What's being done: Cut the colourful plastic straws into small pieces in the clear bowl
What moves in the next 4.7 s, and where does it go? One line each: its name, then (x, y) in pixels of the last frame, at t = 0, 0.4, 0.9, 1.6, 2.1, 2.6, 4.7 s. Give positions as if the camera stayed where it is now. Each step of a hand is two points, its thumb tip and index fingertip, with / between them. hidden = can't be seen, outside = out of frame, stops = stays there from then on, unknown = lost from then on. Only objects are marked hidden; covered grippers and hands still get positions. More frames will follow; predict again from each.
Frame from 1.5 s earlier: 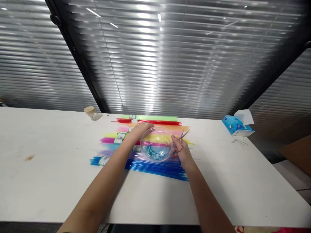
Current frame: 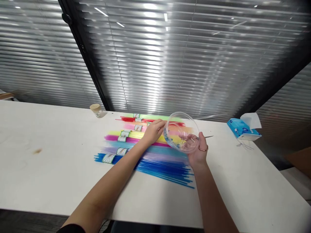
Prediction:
clear plastic bowl: (182, 133) (177, 133) (167, 133) stops
rose-gold scissors: (200, 140) (197, 139) (188, 139) (192, 139) (193, 138) (193, 139) (175, 146)
pale translucent pink straw: hidden (126, 45) hidden hidden (157, 166) (156, 166) (129, 137)
left hand: (165, 125)/(168, 125) (121, 92)/(121, 92) (106, 127)/(112, 128) (131, 145)/(131, 146) (136, 152)/(141, 157) (136, 153)/(141, 155) (122, 135)/(111, 140)
right hand: (199, 131)/(190, 137) (193, 131)/(186, 137) (175, 135)/(178, 138) (181, 134)/(183, 138) (182, 133)/(183, 138) (183, 133)/(183, 138) (168, 145)/(171, 156)

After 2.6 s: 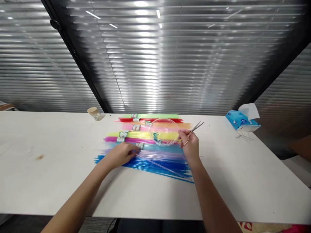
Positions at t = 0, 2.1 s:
rose-gold scissors: (190, 134) (171, 142)
pale translucent pink straw: (155, 164) (125, 137)
left hand: (135, 153)/(140, 155) (117, 135)/(107, 141)
right hand: (179, 129)/(180, 134) (164, 142)/(168, 153)

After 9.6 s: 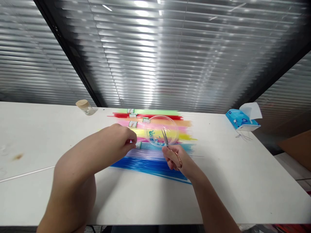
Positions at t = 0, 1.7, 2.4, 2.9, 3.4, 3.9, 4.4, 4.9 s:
pale translucent pink straw: (49, 168) (58, 169) (62, 168) (65, 168) (68, 170) (75, 168) stops
right hand: (159, 147)/(170, 161) (157, 153)/(168, 165) (157, 152)/(168, 165) (156, 152)/(167, 163) (157, 151)/(168, 164) (155, 152)/(167, 165) stops

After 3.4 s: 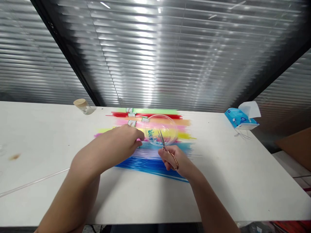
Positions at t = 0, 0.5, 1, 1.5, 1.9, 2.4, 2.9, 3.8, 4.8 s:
pale translucent pink straw: (65, 170) (71, 168) (72, 167) (72, 167) (73, 170) (77, 169) (76, 169) (79, 168) (82, 167)
left hand: (137, 141)/(134, 149) (137, 144)/(140, 149) (139, 144)/(137, 152) (137, 143)/(138, 151) (136, 143)/(135, 152) (141, 143)/(136, 151) (138, 145)/(136, 154) (140, 143)/(139, 151) (144, 143)/(143, 150)

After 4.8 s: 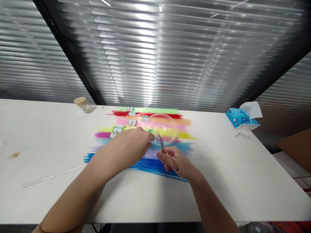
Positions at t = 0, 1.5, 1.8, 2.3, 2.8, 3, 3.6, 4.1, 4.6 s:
right hand: (154, 154)/(167, 165) (158, 147)/(168, 160) (156, 151)/(167, 164) (156, 149)/(167, 162) (154, 151)/(167, 162) (154, 152)/(166, 162) stops

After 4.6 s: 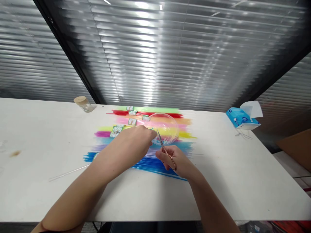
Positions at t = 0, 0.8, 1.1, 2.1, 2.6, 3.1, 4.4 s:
pale translucent pink straw: (86, 166) (86, 166) (85, 167) (84, 169) (79, 163) stops
left hand: (143, 141)/(144, 147) (142, 141)/(143, 146) (143, 139)/(144, 145) (145, 138)/(144, 145) (140, 137)/(141, 143) (137, 139)/(143, 143) (136, 138)/(142, 143)
right hand: (153, 152)/(167, 164) (153, 153)/(166, 163) (154, 151)/(167, 164) (153, 152)/(167, 162) (156, 147)/(168, 159) stops

